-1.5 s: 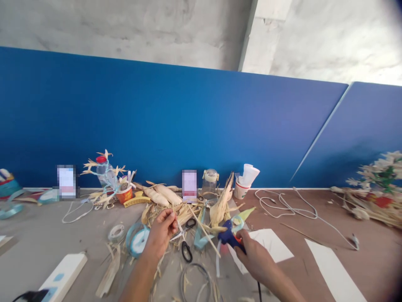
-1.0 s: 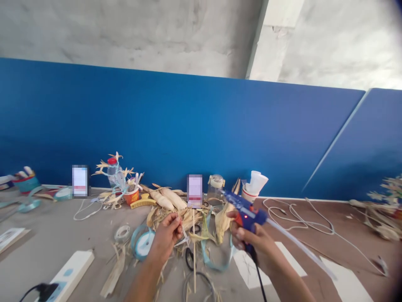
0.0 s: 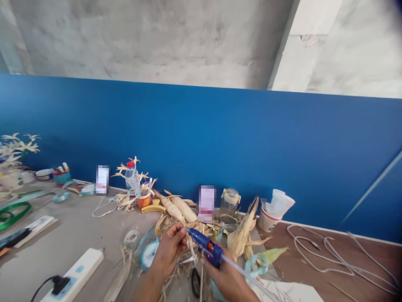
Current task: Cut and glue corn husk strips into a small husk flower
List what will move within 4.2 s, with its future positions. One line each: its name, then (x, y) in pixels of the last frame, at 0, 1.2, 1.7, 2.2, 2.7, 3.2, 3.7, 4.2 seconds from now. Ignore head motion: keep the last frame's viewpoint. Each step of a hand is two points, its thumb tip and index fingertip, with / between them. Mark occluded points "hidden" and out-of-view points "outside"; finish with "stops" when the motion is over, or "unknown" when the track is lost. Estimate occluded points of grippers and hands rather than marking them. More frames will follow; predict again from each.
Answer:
blue hot glue gun: (207, 247) (207, 247) (202, 249) (203, 249) (209, 243) (215, 237) (209, 242) (209, 244)
right hand: (204, 258)/(203, 256) (202, 256)/(203, 257) (203, 258)/(204, 260) (203, 258)/(203, 260) (205, 254)/(205, 252) (211, 245)/(213, 244) (215, 255)/(212, 245) (216, 258)/(212, 247)

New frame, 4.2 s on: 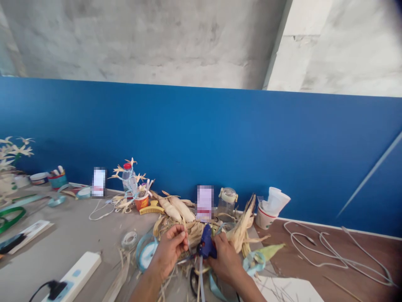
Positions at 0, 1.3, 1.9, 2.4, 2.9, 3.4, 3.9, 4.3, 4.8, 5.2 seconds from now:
blue hot glue gun: (207, 243) (207, 260) stops
small husk strip flower piece: (185, 227) (199, 238) (201, 241) (202, 240) (203, 242) (199, 242) (200, 243) (201, 240) stops
left hand: (189, 232)/(185, 233) (201, 243)/(196, 245) (204, 247)/(199, 252) (205, 247)/(200, 252) (206, 251)/(201, 255) (201, 242)/(196, 241) (200, 241)/(197, 241) (203, 245)/(202, 247) (205, 245)/(201, 252) (202, 243)/(199, 249)
right hand: (214, 257)/(210, 247) (207, 242)/(203, 243) (203, 247)/(202, 250) (201, 246)/(203, 249) (200, 247)/(203, 253) (200, 246)/(199, 237) (201, 242)/(201, 238) (201, 241)/(204, 246) (201, 243)/(203, 250) (202, 241)/(203, 242)

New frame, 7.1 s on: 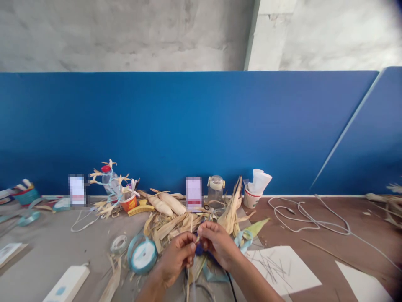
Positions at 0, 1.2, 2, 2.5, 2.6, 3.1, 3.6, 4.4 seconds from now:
small husk strip flower piece: (194, 234) (170, 223) (163, 219) (163, 219) (163, 219) (156, 217) (149, 217) (165, 222)
loose bunch of dried corn husks: (175, 225) (175, 225) (175, 225) (175, 225) (175, 225) (175, 225) (166, 234) (176, 228)
left hand: (199, 243)/(197, 244) (173, 224)/(171, 220) (166, 220)/(166, 219) (165, 220)/(165, 219) (165, 220)/(165, 219) (160, 220)/(159, 219) (154, 218)/(153, 218) (168, 221)/(169, 222)
right hand: (198, 230)/(202, 236) (190, 229)/(193, 235) (190, 225)/(186, 226) (195, 209)/(192, 212) (196, 206)/(193, 208) (194, 225)/(189, 228) (178, 238)/(177, 232) (189, 210)/(188, 213)

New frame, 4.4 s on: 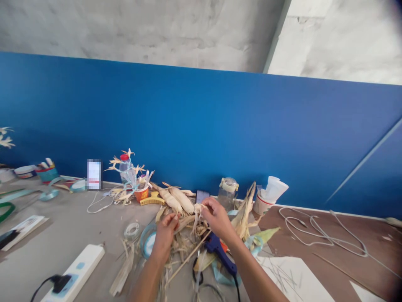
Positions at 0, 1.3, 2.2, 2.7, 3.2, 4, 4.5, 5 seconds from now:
smartphone with pinkish screen: (202, 198) (202, 207) (201, 187) stops
loose bunch of dried corn husks: (192, 223) (192, 253) (192, 253) (192, 253) (192, 256) (203, 255) (213, 267) (215, 276)
left hand: (181, 215)/(180, 216) (185, 218)/(183, 221) (185, 218)/(185, 222) (183, 219)/(184, 223) (185, 225)/(187, 227) (187, 227)/(187, 228) (185, 230)/(187, 235) (185, 232)/(188, 235)
right hand: (204, 207)/(202, 210) (205, 191)/(205, 190) (205, 181)/(204, 181) (208, 185)/(208, 184) (198, 236)/(192, 237) (212, 232)/(205, 236) (222, 239)/(212, 244) (218, 251)/(205, 254)

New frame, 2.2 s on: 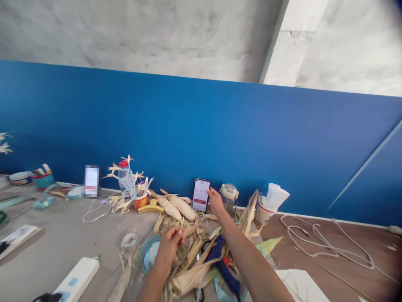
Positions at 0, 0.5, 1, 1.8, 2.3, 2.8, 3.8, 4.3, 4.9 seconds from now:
loose bunch of dried corn husks: (193, 265) (193, 265) (193, 270) (204, 270) (215, 284) (217, 294) (213, 272) (215, 270) (217, 270)
left hand: (185, 228)/(185, 233) (183, 228)/(184, 233) (185, 235)/(186, 238) (187, 237)/(187, 238) (185, 241)/(187, 246) (185, 243)/(188, 246) (175, 230)/(177, 224) (182, 228)/(181, 225) (184, 227)/(184, 227)
right hand: (206, 189)/(204, 188) (208, 192)/(208, 191) (198, 247)/(192, 248) (213, 243)/(206, 247) (224, 251)/(213, 257) (220, 265)/(207, 268) (222, 244)/(214, 246) (226, 243)/(218, 245) (229, 242)/(220, 243)

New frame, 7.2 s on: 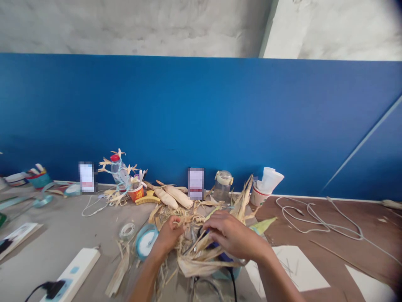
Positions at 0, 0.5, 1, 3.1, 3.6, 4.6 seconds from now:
loose bunch of dried corn husks: (201, 258) (201, 253) (192, 234) (191, 225) (175, 218) (175, 218)
single pale corn husk leaf: hidden hidden (178, 202) (179, 216) (186, 220) (186, 216)
left hand: (186, 226)/(182, 223) (201, 240)/(198, 240) (181, 215)/(178, 210) (181, 214)/(176, 216) (187, 221)/(183, 219) (182, 218)/(175, 224)
right hand: (211, 232)/(204, 236) (207, 227)/(202, 229) (209, 218)/(201, 202) (197, 213)/(199, 195) (185, 219)/(191, 224) (189, 219)/(190, 221)

